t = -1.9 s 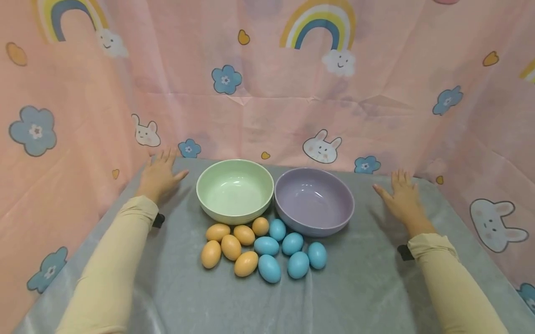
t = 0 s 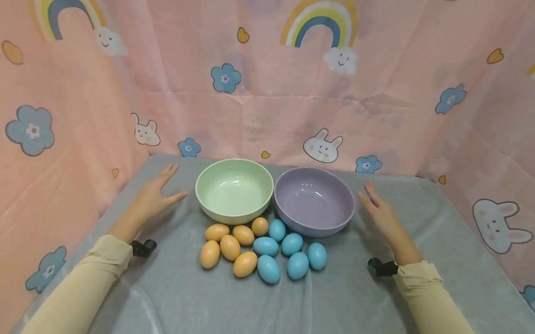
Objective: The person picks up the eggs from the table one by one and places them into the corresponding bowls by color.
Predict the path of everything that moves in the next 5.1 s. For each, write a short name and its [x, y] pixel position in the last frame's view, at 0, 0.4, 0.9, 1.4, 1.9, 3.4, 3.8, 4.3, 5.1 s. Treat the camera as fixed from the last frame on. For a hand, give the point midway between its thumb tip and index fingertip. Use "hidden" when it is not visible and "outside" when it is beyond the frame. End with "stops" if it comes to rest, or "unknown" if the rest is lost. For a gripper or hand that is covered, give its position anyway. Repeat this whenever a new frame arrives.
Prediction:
left hand: [192, 179] [191, 185] [191, 197] [200, 208] [211, 216] [222, 226] stops
right hand: [368, 186] [364, 192] [360, 197] [359, 199] stops

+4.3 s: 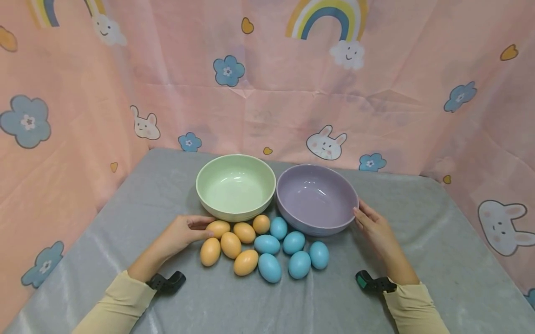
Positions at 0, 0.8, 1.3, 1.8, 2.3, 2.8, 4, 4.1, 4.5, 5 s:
orange egg: [217, 228] [217, 228] [215, 227] [215, 228] [215, 227] [214, 225] [218, 191] [221, 190] [226, 182] [231, 177]
left hand: [225, 225] [224, 225] [223, 225] [223, 224] [222, 223] [221, 222] [225, 189] [227, 188] [233, 180] [238, 175]

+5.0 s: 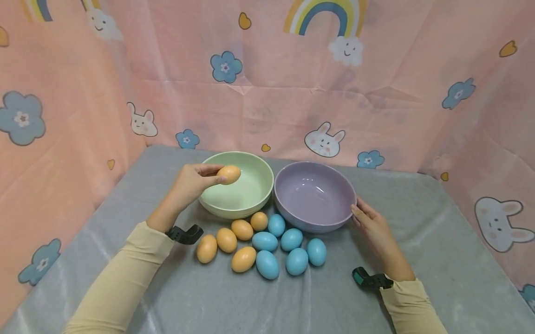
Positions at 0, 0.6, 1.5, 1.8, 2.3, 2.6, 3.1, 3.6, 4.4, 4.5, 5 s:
orange egg: [228, 174] [234, 173] [239, 176] [240, 178] [239, 183] [238, 185] stops
left hand: [236, 172] [241, 171] [247, 172] [248, 175] [248, 180] [248, 182] [248, 184] stops

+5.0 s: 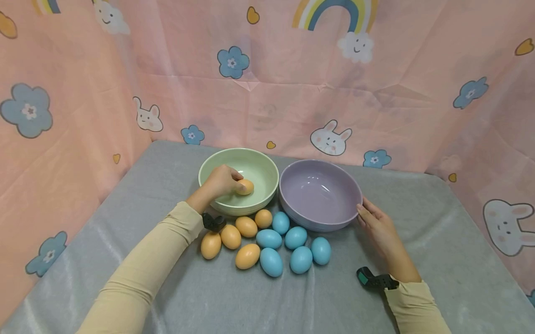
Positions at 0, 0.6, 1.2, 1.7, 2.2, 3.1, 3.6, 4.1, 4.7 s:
left hand: [253, 184] [251, 168] [238, 177] [229, 190] [225, 204] [221, 223] [223, 228] [223, 232] [226, 235]

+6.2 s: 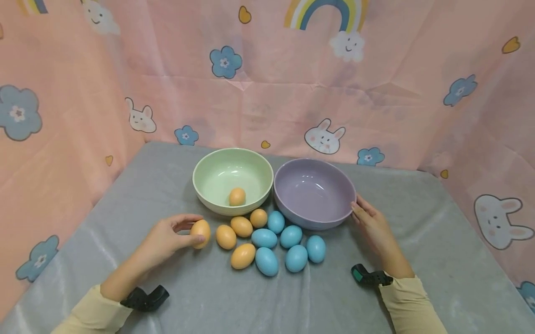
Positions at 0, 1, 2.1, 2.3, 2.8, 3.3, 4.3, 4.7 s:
orange egg: [200, 234] [208, 191] [222, 166] [224, 163] [230, 160] [236, 158] [242, 172] [242, 176]
left hand: [215, 226] [220, 185] [233, 160] [235, 156] [241, 154] [247, 150] [254, 166] [254, 171]

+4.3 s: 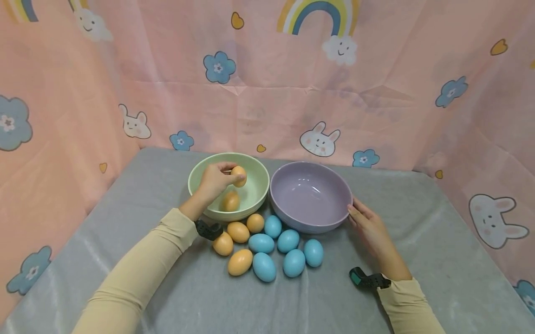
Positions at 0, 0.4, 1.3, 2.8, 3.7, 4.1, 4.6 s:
orange egg: [238, 176] [238, 181] [237, 187] [241, 190] stops
left hand: [250, 170] [250, 175] [249, 180] [248, 183] [235, 187] [229, 195] [224, 206]

